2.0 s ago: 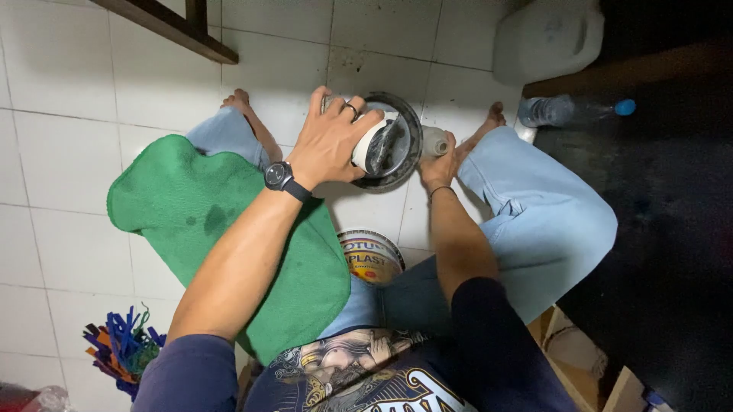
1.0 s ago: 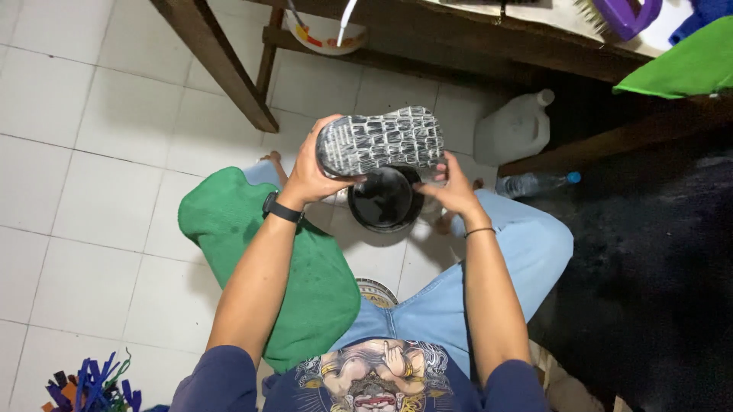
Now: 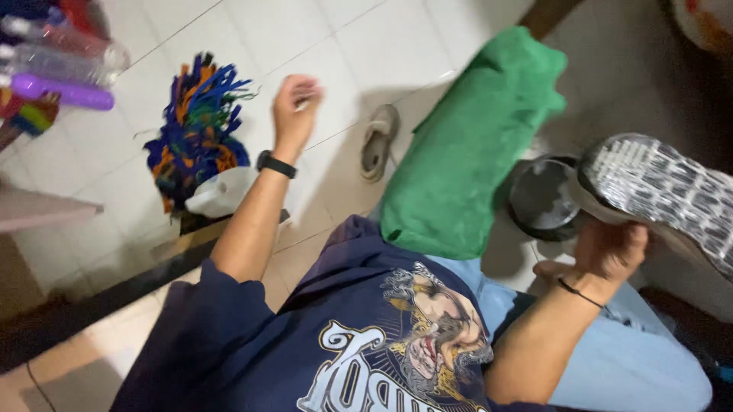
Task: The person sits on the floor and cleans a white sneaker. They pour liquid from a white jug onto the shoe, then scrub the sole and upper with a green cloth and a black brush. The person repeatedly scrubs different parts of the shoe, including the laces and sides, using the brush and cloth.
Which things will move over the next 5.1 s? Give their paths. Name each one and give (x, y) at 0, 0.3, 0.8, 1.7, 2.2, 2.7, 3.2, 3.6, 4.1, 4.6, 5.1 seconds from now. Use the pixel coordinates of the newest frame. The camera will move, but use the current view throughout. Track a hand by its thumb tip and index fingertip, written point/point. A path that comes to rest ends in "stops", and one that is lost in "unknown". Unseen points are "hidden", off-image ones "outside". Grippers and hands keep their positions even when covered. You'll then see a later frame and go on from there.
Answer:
white sneaker with pink N logo and black sole: (655, 195) (666, 225) (472, 109) (459, 124) (534, 143) (541, 149) (631, 173) (532, 155) (478, 141) (470, 145) (442, 105)
uncapped white jug with blue writing: (221, 192) (221, 192) (209, 157) (267, 119) (128, 22) hidden (455, 153) (453, 172) (440, 182) (431, 193) (431, 193)
left hand: (321, 90)/(313, 82) (299, 117)/(292, 115) (249, 145)/(235, 138) (283, 130)/(272, 130) (242, 89)/(203, 85) (215, 54)/(146, 49) (434, 164)/(419, 153) (450, 197)/(436, 192) (455, 200)/(448, 203) (416, 156)/(423, 133) (410, 137)/(407, 85)
right hand: (638, 229)/(641, 191) (613, 240)/(636, 207) (431, 157)/(441, 141) (420, 172)/(430, 160) (458, 174)/(467, 175) (465, 166)/(467, 186) (545, 175)/(592, 166) (478, 184)/(485, 166) (435, 171)/(445, 157) (437, 171)/(445, 149) (424, 147)/(424, 140)

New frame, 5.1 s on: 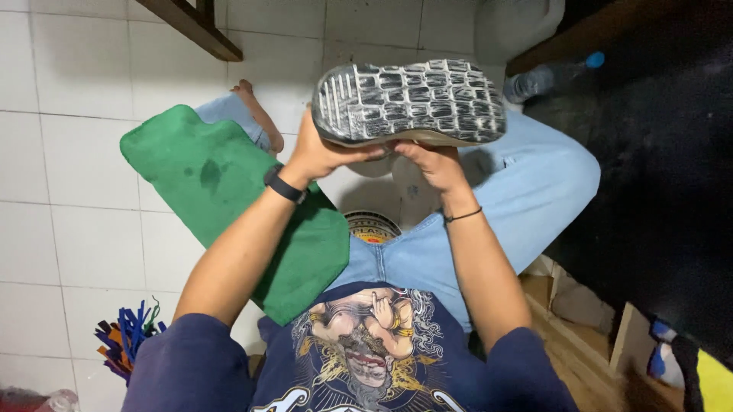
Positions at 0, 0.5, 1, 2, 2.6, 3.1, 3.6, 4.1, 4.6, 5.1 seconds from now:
white sneaker with pink N logo and black sole: (408, 105) (340, 77) (330, 81) (347, 101) (339, 93) (349, 101) (350, 100) stops
uncapped white jug with blue writing: (412, 189) (418, 178) (426, 164) (421, 146) (421, 122) (444, 109) (451, 105) (462, 95) stops
left hand: (381, 153)/(365, 98) (339, 109)/(328, 47) (331, 112)/(321, 55) (336, 118)/(347, 74) (327, 118)/(334, 66) (337, 127)/(342, 70) (337, 126)/(343, 72) (341, 127)/(344, 72) (340, 126)/(345, 71) (337, 121)/(342, 66)
right hand: (398, 149)/(397, 140) (422, 205)/(443, 196) (441, 175)/(443, 163) (423, 142)/(425, 129) (390, 104)/(399, 95) (383, 97)/(400, 99) (383, 91)/(401, 98) (390, 80)/(401, 93) (373, 119)/(389, 84) (390, 86)/(400, 92)

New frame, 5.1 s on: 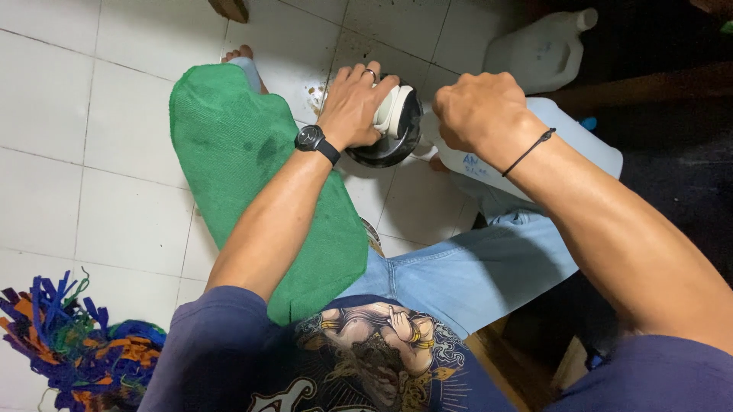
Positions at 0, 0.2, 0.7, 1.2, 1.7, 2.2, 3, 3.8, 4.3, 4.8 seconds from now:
white sneaker with pink N logo and black sole: (395, 111) (394, 107) (386, 112) (387, 113) (378, 103) (387, 96) (384, 91) (389, 96) (392, 98) (405, 95)
uncapped white jug with blue writing: (525, 152) (526, 152) (530, 149) (533, 148) (536, 151) (521, 151) (516, 157) (514, 159) (538, 123) (525, 75)
left hand: (371, 131)/(394, 80) (373, 128)/(394, 75) (351, 122)/(394, 85) (355, 122)/(397, 85) (350, 120)/(386, 78) (357, 110)/(397, 70) (358, 110)/(393, 63) (363, 109)/(399, 69) (368, 114)/(402, 71) (389, 119)/(411, 67)
right hand: (455, 123)/(460, 128) (454, 127)/(460, 127) (466, 115)/(458, 120) (464, 112)/(453, 113) (474, 114)/(461, 112) (462, 116)/(451, 120) (456, 116)/(443, 115) (461, 110)/(454, 102) (543, 78)/(558, 78) (533, 54)/(549, 59)

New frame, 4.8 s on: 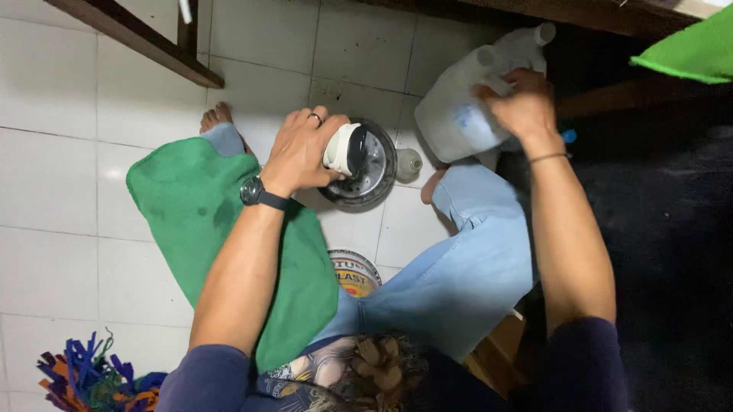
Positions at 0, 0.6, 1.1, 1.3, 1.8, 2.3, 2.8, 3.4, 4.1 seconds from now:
white sneaker with pink N logo and black sole: (346, 150) (353, 146) (357, 157) (358, 164) (348, 169) (353, 176) (347, 190) (328, 197) (344, 198)
uncapped white jug with blue writing: (467, 111) (444, 91) (459, 131) stops
small bright green cloth: (689, 53) (689, 53) (689, 53) (689, 53) (457, 151) (367, 120) (408, 129) (384, 149) (404, 121)
left hand: (336, 174)/(345, 125) (342, 169)/(353, 118) (349, 182)/(357, 133) (351, 189)/(356, 143) (343, 197)/(344, 148) (352, 202)/(344, 159) (349, 216)/(329, 174) (344, 215)/(321, 177) (346, 239)/(314, 189)
right hand: (474, 88)/(496, 88) (457, 91)/(462, 102) outside outside (496, 142)/(487, 140) (375, 130)/(367, 118) (392, 144)/(394, 129) (343, 169)/(345, 158) (394, 123)/(393, 115)

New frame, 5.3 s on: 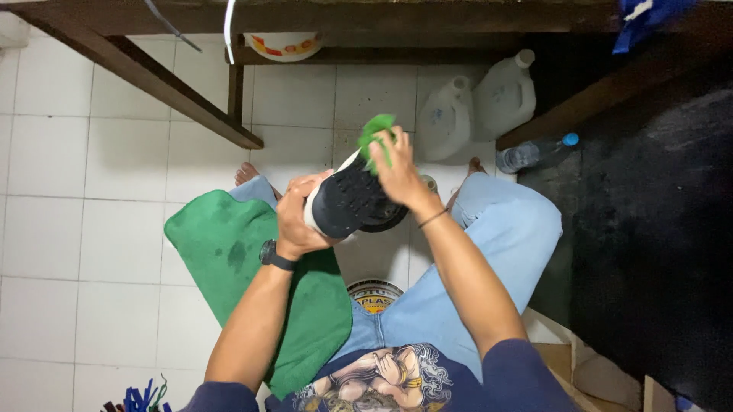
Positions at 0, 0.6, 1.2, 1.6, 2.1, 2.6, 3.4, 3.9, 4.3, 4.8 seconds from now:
white sneaker with pink N logo and black sole: (346, 196) (349, 191) (335, 181) (337, 184) (329, 176) (330, 184) (328, 187) (355, 203) (343, 200) (392, 184)
small bright green cloth: (377, 137) (390, 143) (402, 142) (400, 146) (374, 160) (357, 172) (399, 152) (417, 135) (397, 196) (689, 62)
left hand: (353, 226)/(323, 188) (355, 227)/(320, 188) (336, 204)/(313, 167) (338, 198)/(315, 171) (343, 201)/(307, 163) (355, 208)/(325, 165) (344, 224)/(312, 171) (311, 206)/(349, 196) (318, 236)/(300, 193) (338, 222)/(334, 143)
right hand: (373, 147)/(369, 144) (394, 138)/(398, 132) (387, 163)/(399, 148) (398, 160)/(404, 136) (382, 184)/(389, 155) (346, 204)/(344, 191) (407, 149)/(407, 135) (404, 127)/(401, 125) (396, 214)/(398, 204) (704, 34)/outside

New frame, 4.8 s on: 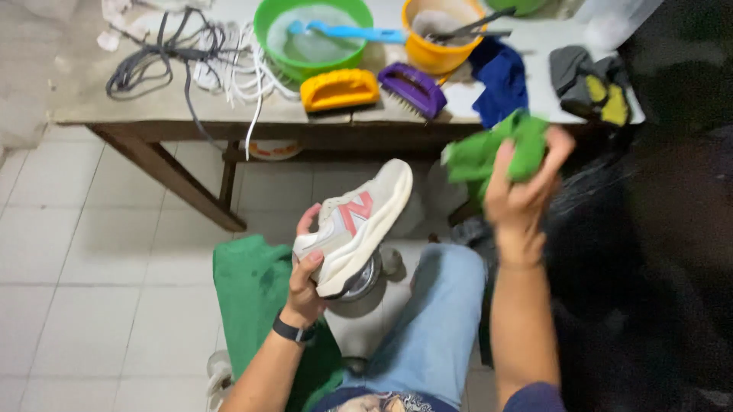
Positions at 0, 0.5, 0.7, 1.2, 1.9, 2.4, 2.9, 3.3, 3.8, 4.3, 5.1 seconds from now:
white sneaker with pink N logo and black sole: (356, 228) (378, 196) (368, 192) (356, 199) (310, 255) (285, 293) stops
small bright green cloth: (498, 152) (494, 98) (494, 98) (494, 98) (494, 98) hidden hidden hidden hidden hidden hidden
small black brush: (458, 33) (458, 33) (440, 30) (467, 15) (403, 171) (331, 257) (339, 258) (328, 283) (341, 255) (336, 246) (340, 255)
left hand: (320, 252)/(317, 203) (345, 216)/(341, 199) (335, 214)/(331, 197) (317, 219)/(318, 209) (279, 278)/(268, 268) (276, 313)/(259, 306) (285, 310)/(265, 306) (279, 311)/(261, 305) (269, 314)/(255, 309) (265, 313)/(254, 307) (273, 315)/(258, 309)
right hand: (510, 140)/(542, 127) (449, 25)/(485, 11) (442, 25)/(476, 50) (494, 22)/(505, 50) (420, 158)/(433, 179) (330, 246)/(345, 249) (338, 247)/(353, 248) (318, 270)/(340, 273) (340, 247)/(353, 250) (340, 240)/(351, 243) (336, 247)/(349, 252)

